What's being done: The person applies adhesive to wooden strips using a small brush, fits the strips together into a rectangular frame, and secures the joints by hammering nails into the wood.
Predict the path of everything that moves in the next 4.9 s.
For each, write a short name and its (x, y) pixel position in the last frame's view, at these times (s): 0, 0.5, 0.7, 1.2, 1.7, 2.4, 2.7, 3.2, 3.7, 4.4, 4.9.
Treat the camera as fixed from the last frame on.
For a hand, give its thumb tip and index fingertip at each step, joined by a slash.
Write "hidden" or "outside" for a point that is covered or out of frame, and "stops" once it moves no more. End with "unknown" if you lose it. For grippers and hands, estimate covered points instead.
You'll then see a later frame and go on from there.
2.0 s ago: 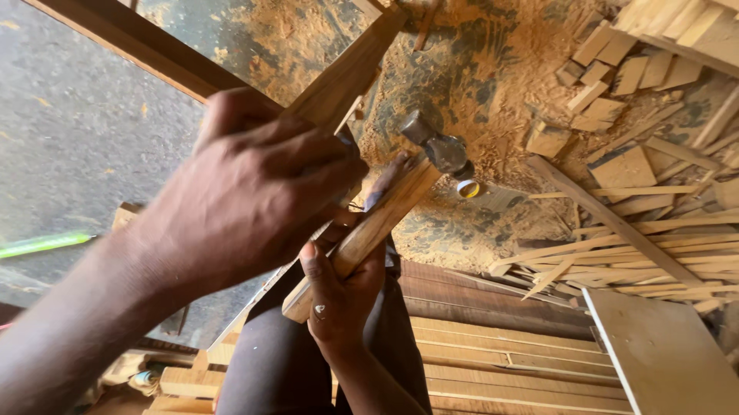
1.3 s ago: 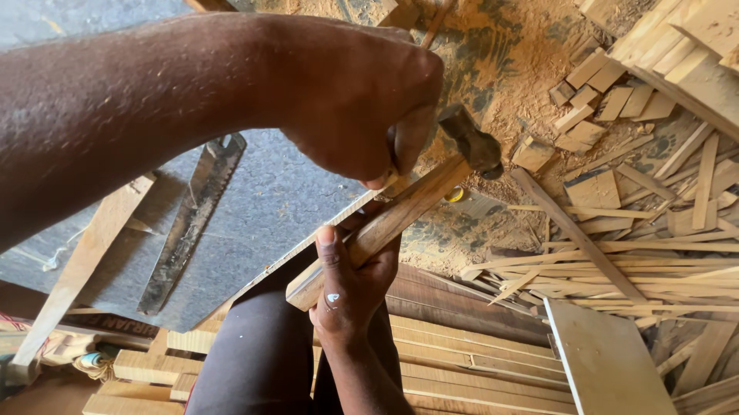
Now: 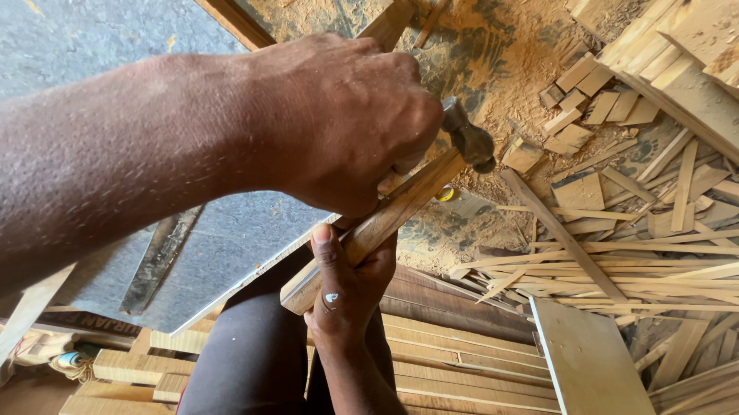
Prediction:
ball-peen hammer with wooden handle: (400, 205) (401, 203) (404, 205) (404, 203) (403, 207) (402, 208) (396, 211) (393, 215) (399, 217) (407, 286) (375, 280)
thin wooden edging strip: (294, 244) (244, 291) (262, 282) (273, 269) (304, 242) (222, 311) (312, 233) (335, 216) (337, 213) (325, 231) (328, 235)
left hand: (384, 182)/(359, 152) (375, 190)/(393, 154) (378, 179)/(390, 150) (384, 175)/(389, 152) (359, 160)/(350, 158) (362, 194)/(397, 160) (284, 264)/(302, 232) (299, 250)/(313, 222) (309, 249)/(323, 223) (297, 242)/(325, 227) (298, 246)/(325, 226)
right hand: (322, 229)/(350, 209) (320, 245)/(356, 190) (318, 236)/(362, 186) (325, 233)/(351, 200) (324, 227)/(362, 196) (329, 226)/(362, 199) (324, 229)/(356, 191) (324, 231)/(354, 188) (345, 245)/(362, 199) (385, 322)/(366, 276) (359, 318)/(333, 290)

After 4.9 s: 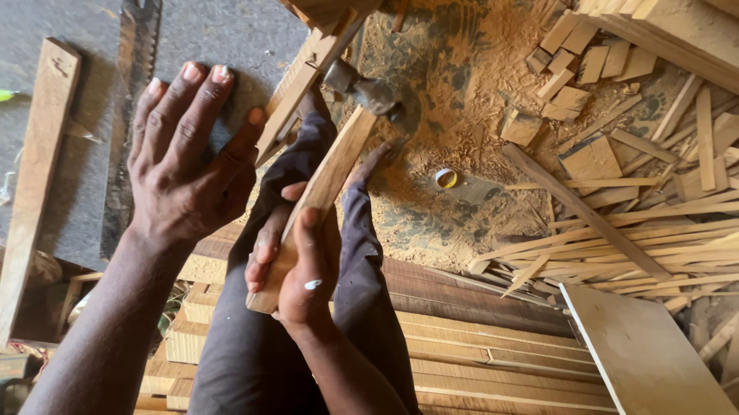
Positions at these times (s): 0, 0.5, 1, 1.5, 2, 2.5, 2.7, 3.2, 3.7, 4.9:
ball-peen hammer with wooden handle: (329, 179) (349, 203) (326, 185) (352, 189) (371, 198) (317, 182) (378, 203) (322, 174) (355, 211) (406, 141)
thin wooden edging strip: (271, 129) (268, 125) (269, 123) (272, 123) (276, 113) (274, 106) (279, 108) (272, 105) (274, 105) (263, 103)
left hand: (244, 145)/(263, 112) (247, 146)/(263, 117) (246, 150)/(263, 117) (257, 147)/(265, 114) (257, 156)/(266, 122) (257, 153)/(264, 118) (256, 156)/(268, 118) (256, 157)/(267, 122) (249, 163)/(265, 122) (248, 166)/(259, 113)
right hand: (314, 215)/(289, 198) (324, 229)/(304, 201) (308, 218)/(284, 198) (341, 215)/(309, 195) (372, 208)/(338, 187) (315, 214)/(284, 203) (373, 217)/(347, 199) (313, 210)/(283, 201) (361, 210)/(321, 217) (391, 198)/(405, 183)

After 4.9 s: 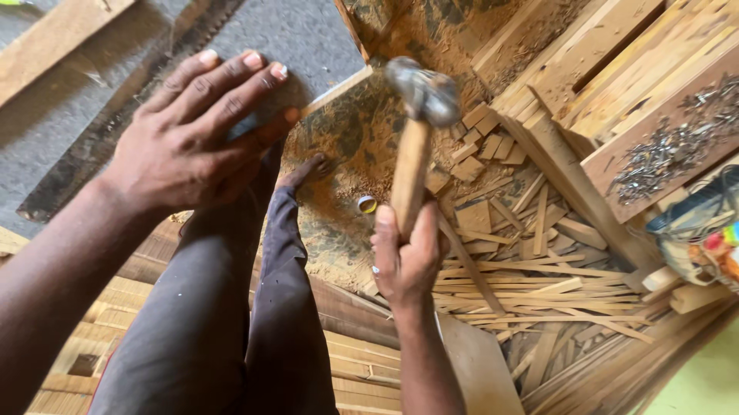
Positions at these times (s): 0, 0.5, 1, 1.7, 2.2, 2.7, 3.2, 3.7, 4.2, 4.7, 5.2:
ball-peen hammer with wooden handle: (410, 173) (397, 170) (395, 167) (390, 186) (294, 178) (295, 169) (321, 175) (348, 219) (358, 200) (437, 213) (418, 218)
thin wooden edging strip: (309, 108) (304, 107) (292, 110) (266, 127) (202, 180) (192, 180) (225, 168) (232, 165) (233, 170) (238, 163) (242, 162)
left hand: (261, 153)/(298, 113) (264, 151)/(296, 114) (260, 159)/(291, 117) (238, 190)/(236, 129) (86, 249)/(37, 239) (74, 243)/(70, 255) (85, 242)/(84, 250) (87, 240)/(86, 247) (87, 240)/(82, 242) (88, 243)/(81, 254) (91, 241)/(85, 254)
right hand: (391, 214)/(397, 204) (386, 198)/(399, 190) (386, 199)/(399, 193) (338, 212)/(353, 194) (229, 179)/(269, 160) (234, 167)/(281, 149) (281, 178)/(296, 177) (324, 245)/(342, 226) (337, 231)/(355, 219) (372, 229)/(371, 226) (364, 227)/(362, 226)

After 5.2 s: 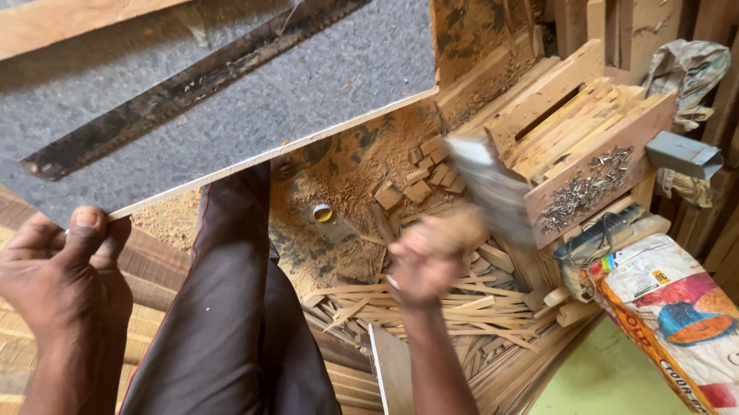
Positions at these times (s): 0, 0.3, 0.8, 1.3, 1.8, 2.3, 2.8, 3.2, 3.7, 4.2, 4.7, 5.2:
ball-peen hammer with wooden handle: (462, 219) (399, 183) (396, 195) (394, 207) (386, 222) (379, 225) (381, 224) (359, 223) (370, 231) (377, 230) (395, 222) (449, 193)
thin wooden edging strip: (283, 149) (278, 154) (286, 152) (267, 156) (279, 151) (283, 148) (287, 148) (286, 143) (309, 137) stops
left hand: (95, 208)/(86, 222) (92, 212)/(78, 239) (94, 211)/(77, 240) (96, 211)/(96, 200) (105, 217)/(80, 238) (92, 215)/(47, 262) (98, 216)/(80, 214) (92, 207)/(43, 248) (285, 209)/(282, 147) (343, 181)/(365, 116) (451, 88)/(475, 35) (402, 114)/(464, 13)
right hand: (414, 223)/(404, 223) (392, 215)/(393, 211) (376, 223)/(374, 213) (362, 239)/(363, 227) (364, 245)/(363, 232) (361, 245)/(360, 231) (359, 248)/(359, 235) (345, 252)/(349, 239) (354, 256)/(354, 240) (363, 252)/(357, 246) (381, 244)/(376, 236) (443, 219)/(442, 214)

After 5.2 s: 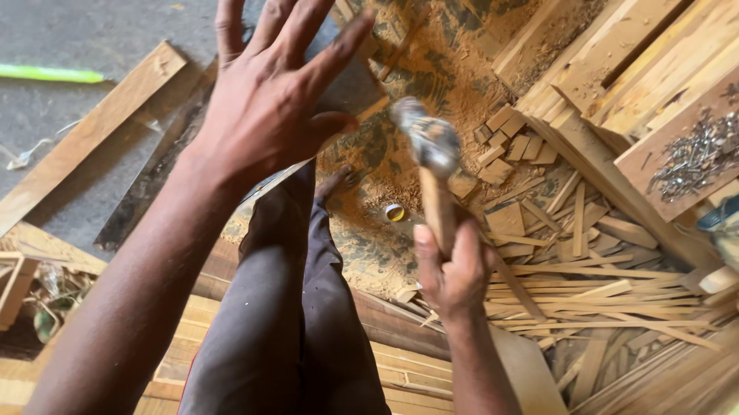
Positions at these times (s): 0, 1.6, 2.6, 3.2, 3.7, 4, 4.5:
ball-peen hammer with wooden handle: (436, 196) (448, 325) (451, 301) (422, 294) (338, 285) (295, 279) (303, 273)
left hand: (350, 131)/(364, 11) (621, 132)/(606, 142) (618, 146)/(623, 149) (377, 263)/(374, 256) (140, 414)/(146, 401) (91, 408)/(120, 384) (127, 393)/(119, 397)
right hand: (429, 228)/(436, 219) (438, 336)/(432, 337) (442, 313)/(434, 312) (410, 309)/(402, 304) (319, 303)/(317, 298) (273, 296)/(270, 290) (286, 283)/(278, 278)

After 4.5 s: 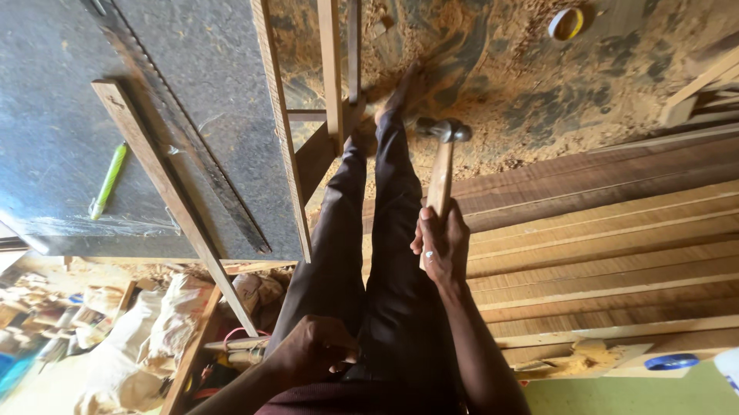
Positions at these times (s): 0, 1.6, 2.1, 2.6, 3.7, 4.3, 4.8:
ball-peen hammer with wooden handle: (440, 184) (367, 173) (372, 170) (376, 165) (375, 182) (364, 183) (362, 185)
left hand: (355, 350)/(351, 354) (215, 13)/(267, 35) (203, 16)/(258, 35) (260, 100)/(246, 61) (289, 203)/(269, 211) (299, 211)/(264, 208) (294, 203)/(262, 204)
right hand: (425, 206)/(422, 205) (352, 218)/(338, 201) (356, 212)/(344, 201) (358, 206)/(343, 196) (359, 213)/(349, 203) (354, 216)/(339, 205) (352, 224)/(336, 208)

